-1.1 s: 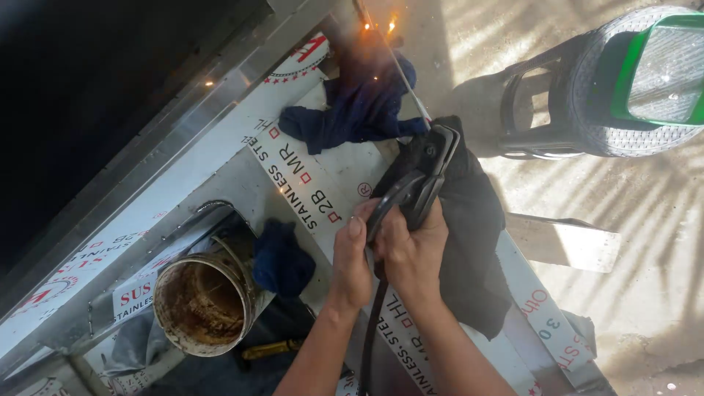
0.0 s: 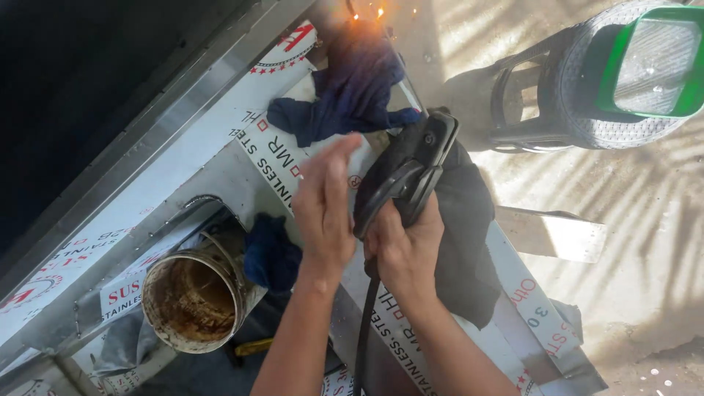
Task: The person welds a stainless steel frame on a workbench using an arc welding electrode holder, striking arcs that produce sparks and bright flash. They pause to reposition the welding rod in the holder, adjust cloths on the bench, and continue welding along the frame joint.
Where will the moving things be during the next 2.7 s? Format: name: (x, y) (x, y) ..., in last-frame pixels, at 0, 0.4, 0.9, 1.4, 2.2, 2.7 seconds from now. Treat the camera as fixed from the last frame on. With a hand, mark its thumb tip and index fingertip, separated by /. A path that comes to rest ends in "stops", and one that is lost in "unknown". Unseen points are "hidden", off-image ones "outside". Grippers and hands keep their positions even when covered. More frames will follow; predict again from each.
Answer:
black electrode holder with welding rod: (411, 171) (410, 166) (404, 167) (404, 166) (403, 167) (497, 209)
large navy blue cloth: (347, 95) (366, 80) (364, 75) (365, 75) (348, 49) (334, 27)
left hand: (341, 159)/(356, 136) (368, 98)/(372, 73) (376, 101)/(364, 68) (371, 94)/(358, 69) (362, 108)/(348, 82) (296, 4)/outside
right hand: (384, 191)/(385, 188) (384, 188)/(386, 184) (380, 187)/(382, 182) (381, 184)/(382, 178) (380, 188)/(383, 179) (446, 222)/(452, 219)

